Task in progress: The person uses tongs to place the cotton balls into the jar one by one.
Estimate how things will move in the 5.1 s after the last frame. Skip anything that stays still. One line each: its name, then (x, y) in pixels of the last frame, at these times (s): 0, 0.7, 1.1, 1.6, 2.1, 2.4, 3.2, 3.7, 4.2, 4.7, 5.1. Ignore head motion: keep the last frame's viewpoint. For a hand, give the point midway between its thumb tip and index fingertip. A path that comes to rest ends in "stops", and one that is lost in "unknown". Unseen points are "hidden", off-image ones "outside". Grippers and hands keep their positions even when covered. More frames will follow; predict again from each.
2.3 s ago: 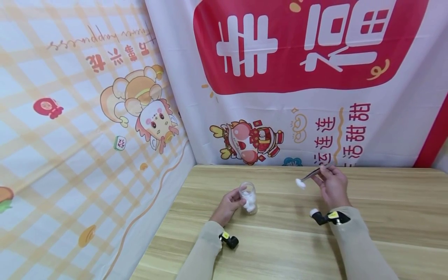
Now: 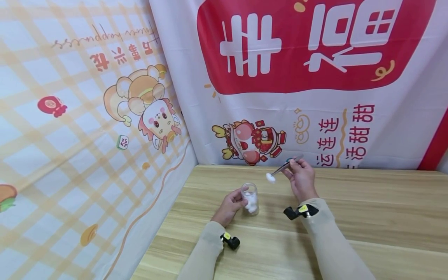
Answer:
metal tweezers: (286, 165) (277, 168) (273, 168) (267, 171) (265, 174) (263, 176) (261, 176) (262, 176) (265, 176) (273, 174) (278, 175)
white cotton ball: (270, 177) (262, 179) (259, 181) (252, 182) (250, 185) (248, 188) (247, 190) (249, 195) (249, 195) hidden hidden
right hand: (287, 160) (279, 161) (276, 162) (271, 164) (268, 167) (266, 169) (264, 167) (263, 167) (267, 167) (277, 165) (281, 165)

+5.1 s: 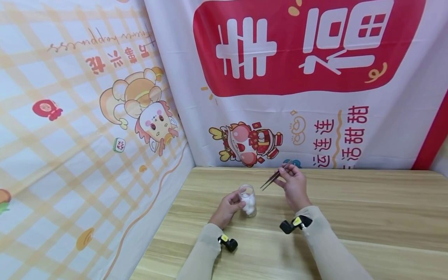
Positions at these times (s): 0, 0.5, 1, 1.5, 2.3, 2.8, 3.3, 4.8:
metal tweezers: (274, 177) (288, 176) (293, 175) (300, 174) (308, 177) (313, 178) (319, 180) (328, 190)
right hand: (277, 166) (290, 166) (294, 165) (302, 164) (310, 166) (314, 168) (319, 171) (328, 182)

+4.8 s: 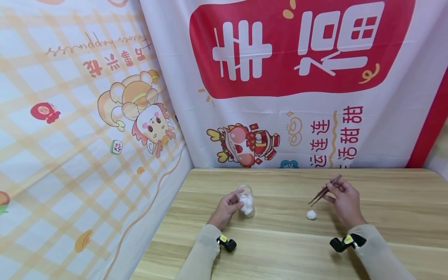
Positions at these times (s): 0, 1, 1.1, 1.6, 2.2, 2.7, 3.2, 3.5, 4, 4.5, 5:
metal tweezers: (325, 190) (327, 195) (327, 195) (325, 198) (322, 200) (324, 198) (325, 195) (326, 192) (325, 187) (321, 182) (317, 177)
white cotton ball: (311, 215) (311, 215) (311, 215) (311, 215) (309, 220) (309, 216) (310, 211) (309, 209) (308, 203) (306, 197) (301, 193)
right hand: (324, 182) (325, 187) (325, 187) (323, 188) (320, 191) (322, 189) (324, 186) (324, 184) (324, 179) (322, 173) (318, 170)

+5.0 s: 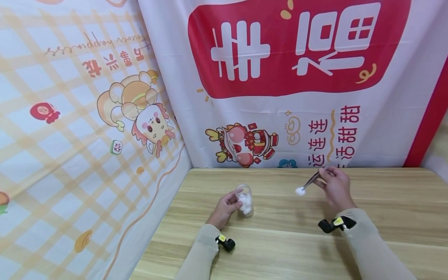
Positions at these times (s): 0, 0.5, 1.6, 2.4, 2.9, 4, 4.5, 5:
metal tweezers: (316, 176) (311, 172) (298, 168) (286, 168) (279, 168) (266, 171) (262, 172) (260, 175)
white cotton ball: (300, 191) (295, 188) (281, 183) (269, 182) (263, 182) (250, 185) (247, 186) (246, 193)
right hand: (317, 168) (311, 163) (298, 159) (286, 159) (280, 160) (267, 164) (264, 165) (263, 167)

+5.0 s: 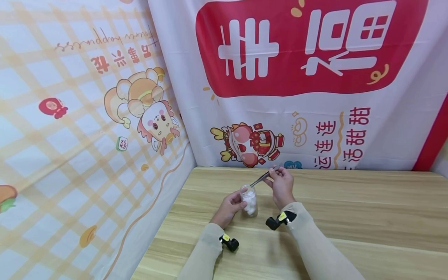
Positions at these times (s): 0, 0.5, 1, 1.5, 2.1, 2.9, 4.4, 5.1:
metal tweezers: (265, 176) (265, 176) (266, 176) (274, 177) (291, 181) (314, 185) (318, 211) (319, 216)
right hand: (268, 167) (268, 168) (269, 169) (276, 168) (291, 171) (308, 178) (310, 202) (312, 209)

